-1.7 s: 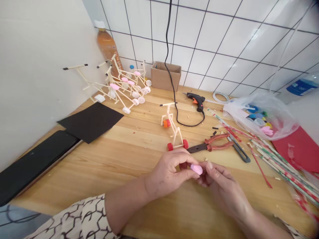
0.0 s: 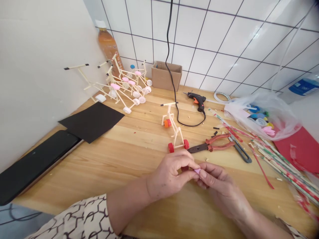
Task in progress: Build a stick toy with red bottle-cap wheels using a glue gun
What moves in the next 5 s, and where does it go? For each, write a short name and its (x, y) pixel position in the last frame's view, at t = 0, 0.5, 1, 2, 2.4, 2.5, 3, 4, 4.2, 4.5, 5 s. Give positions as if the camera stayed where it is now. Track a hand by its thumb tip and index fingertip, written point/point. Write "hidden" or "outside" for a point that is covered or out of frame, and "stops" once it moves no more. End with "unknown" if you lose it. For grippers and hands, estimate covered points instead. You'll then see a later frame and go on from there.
left hand: (200, 175)/(203, 173) (202, 171)/(202, 170) (202, 178)/(201, 178) (205, 174)/(205, 167) (203, 179)/(203, 176) (204, 181)/(203, 178) (205, 182)/(205, 174) (206, 180)/(203, 172) (204, 175)/(199, 167) (205, 181)/(197, 170) (205, 178)/(201, 172)
right hand: (200, 170)/(195, 175) (206, 166)/(199, 175) (199, 172)/(196, 181) (204, 172)/(200, 177) (205, 174)/(197, 175) (202, 175)/(198, 178) (206, 170)/(200, 179) (206, 171)/(201, 177) (203, 180)/(203, 171) (202, 177)/(202, 176) (204, 177)/(204, 176)

